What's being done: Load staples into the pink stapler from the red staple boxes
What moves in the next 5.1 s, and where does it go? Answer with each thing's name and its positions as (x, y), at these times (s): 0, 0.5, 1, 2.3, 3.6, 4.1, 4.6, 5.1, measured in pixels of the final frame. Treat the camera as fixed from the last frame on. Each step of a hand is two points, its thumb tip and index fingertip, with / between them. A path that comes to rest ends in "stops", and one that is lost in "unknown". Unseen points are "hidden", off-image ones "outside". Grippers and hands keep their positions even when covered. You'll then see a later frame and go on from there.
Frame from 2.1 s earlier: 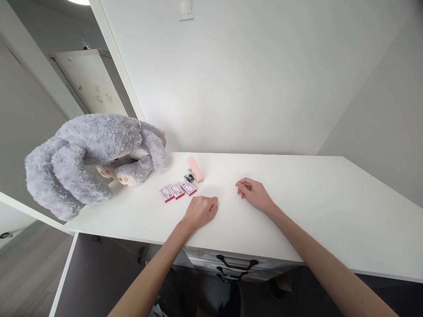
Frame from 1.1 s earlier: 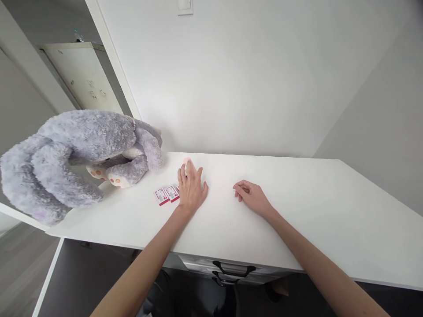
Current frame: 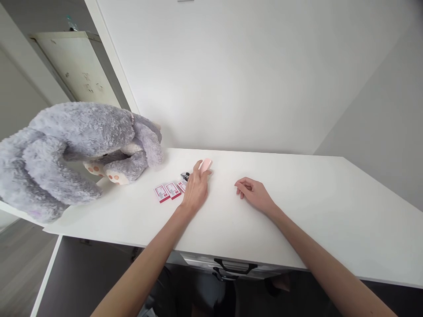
pink stapler: (205, 167) (209, 172) (218, 184) (230, 196) (230, 186) (231, 186) (233, 187) (234, 189)
left hand: (204, 180)/(211, 172) (207, 177)/(213, 171) (219, 181)/(217, 177) (225, 199)/(233, 186) (222, 189)/(225, 183) (225, 188)/(224, 185) (228, 192)/(227, 191) (232, 198)/(232, 195)

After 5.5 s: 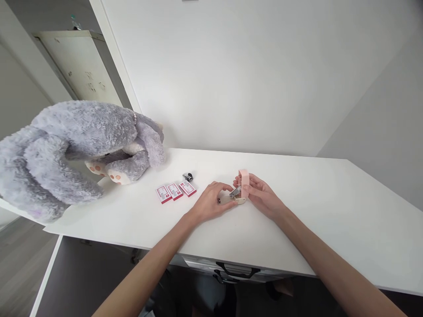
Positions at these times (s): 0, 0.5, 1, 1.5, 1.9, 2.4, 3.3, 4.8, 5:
red and white staple box: (188, 188) (188, 188) (188, 188) (188, 188) (188, 188) (188, 188) (188, 188) (207, 189) (223, 199)
red and white staple box: (175, 191) (175, 191) (175, 191) (175, 191) (175, 191) (174, 200) (185, 199) (174, 196) (174, 196)
left hand: (237, 204)/(234, 192) (225, 195)/(225, 187) (221, 189)/(221, 182) (218, 183)/(214, 174) (194, 182)/(193, 170) (200, 199)/(199, 185) (192, 201)/(186, 192) (209, 199)/(207, 184) (227, 210)/(222, 190)
right hand: (245, 185)/(238, 177) (257, 175)/(253, 171) (255, 180)/(258, 174) (262, 181)/(261, 177) (240, 200)/(241, 206) (240, 198)/(238, 201) (238, 199)/(237, 201) (237, 199)/(235, 200) (235, 199)/(229, 197)

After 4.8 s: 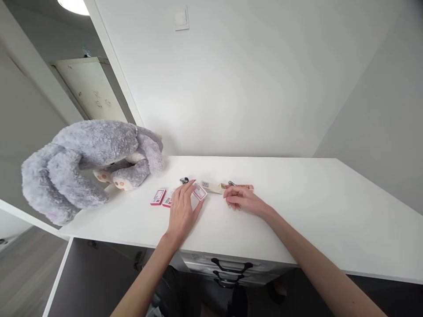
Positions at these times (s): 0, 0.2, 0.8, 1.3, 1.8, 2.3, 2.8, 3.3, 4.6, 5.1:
red and white staple box: (199, 191) (214, 200) (218, 208) (212, 200) (213, 199) (212, 198) (213, 200) (212, 199) (199, 195) (205, 197)
left hand: (201, 200)/(198, 186) (217, 210)/(211, 191) (217, 214)/(211, 199) (211, 206)/(208, 198) (211, 206)/(210, 199) (210, 205)/(209, 199) (212, 207)/(211, 201) (211, 206)/(209, 200) (197, 196)/(192, 184) (202, 203)/(196, 185)
right hand: (226, 199)/(225, 200) (224, 199)/(220, 198) (221, 207)/(214, 205) (222, 200)/(217, 198) (222, 199)/(221, 200) (222, 200)/(219, 199) (221, 200)/(219, 203) (222, 201)/(219, 200) (220, 205)/(218, 207) (220, 204)/(219, 215)

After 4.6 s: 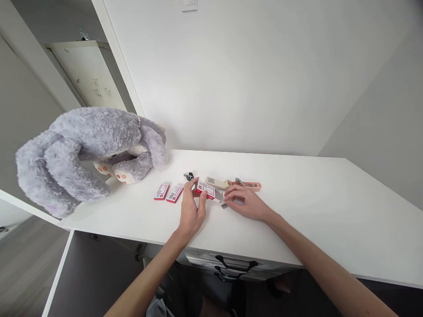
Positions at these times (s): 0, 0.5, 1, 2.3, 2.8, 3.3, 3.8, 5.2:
red and white staple box: (206, 190) (213, 193) (221, 196) (200, 188) (191, 189) (188, 189) stops
small silver staple strip: (224, 205) (224, 205) (224, 205) (224, 205) (224, 205) (226, 204) (238, 179) (238, 177)
left hand: (204, 192)/(198, 179) (209, 199)/(203, 180) (216, 200)/(214, 183) (205, 196)/(204, 186) (205, 197)/(204, 181) (209, 197)/(208, 181) (220, 187)/(217, 174) (219, 188)/(219, 182)
right hand: (227, 202)/(225, 204) (228, 201)/(226, 212) (231, 197)/(232, 206) (234, 196)/(235, 201) (229, 200)/(230, 202) (225, 205)/(225, 205) (244, 177)/(239, 181) (244, 178)/(240, 177)

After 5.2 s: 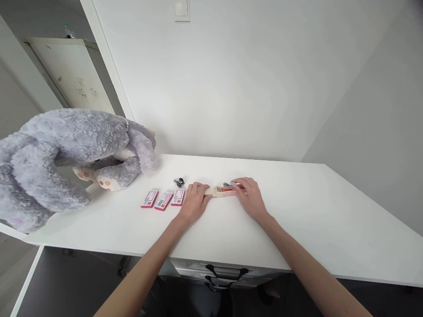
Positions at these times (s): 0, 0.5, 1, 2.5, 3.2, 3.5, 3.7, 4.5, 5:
pink stapler: (221, 190) (220, 191) (220, 192) (230, 195) (226, 199) (224, 199) (225, 198) (232, 188) (230, 186)
left hand: (210, 195)/(210, 188) (210, 196)/(211, 189) (210, 196)/(211, 189) (220, 208)/(218, 200) (223, 213)/(222, 204) (223, 213)/(220, 204) (222, 211)/(218, 204) (208, 195)/(206, 187) (201, 195)/(202, 186)
right hand: (235, 185)/(230, 183) (233, 186)/(229, 186) (232, 188)/(226, 187) (237, 184)/(233, 178) (226, 195)/(221, 190) (223, 197)/(220, 190) (223, 196)/(219, 190) (228, 191)/(233, 171) (227, 193)/(232, 172)

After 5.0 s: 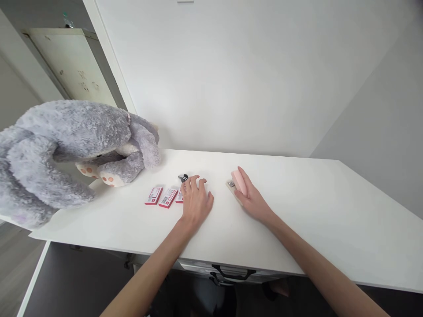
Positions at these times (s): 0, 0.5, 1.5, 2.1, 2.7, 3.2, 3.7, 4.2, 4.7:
red and white staple box: (180, 195) (180, 195) (211, 200) (220, 192) (228, 197) stops
red and white staple box: (168, 197) (168, 197) (168, 197) (168, 197) (168, 197) (176, 200) (184, 203) (210, 213) (215, 211)
red and white staple box: (154, 195) (154, 195) (154, 195) (154, 195) (154, 195) (154, 195) (169, 202) (193, 207) (201, 209)
left hand: (207, 192)/(208, 183) (207, 192)/(207, 182) (206, 185)/(207, 184) (216, 194)/(217, 187) (223, 198)/(226, 186) (190, 198)/(186, 185) (180, 213)/(181, 198) (203, 224)/(195, 195) (211, 222)/(207, 196)
right hand: (235, 190)/(239, 167) (235, 186)/(240, 168) (248, 175)/(243, 179) (243, 178)/(239, 181) (240, 180)/(238, 180) (249, 176)/(245, 181) (247, 178)/(244, 181) stops

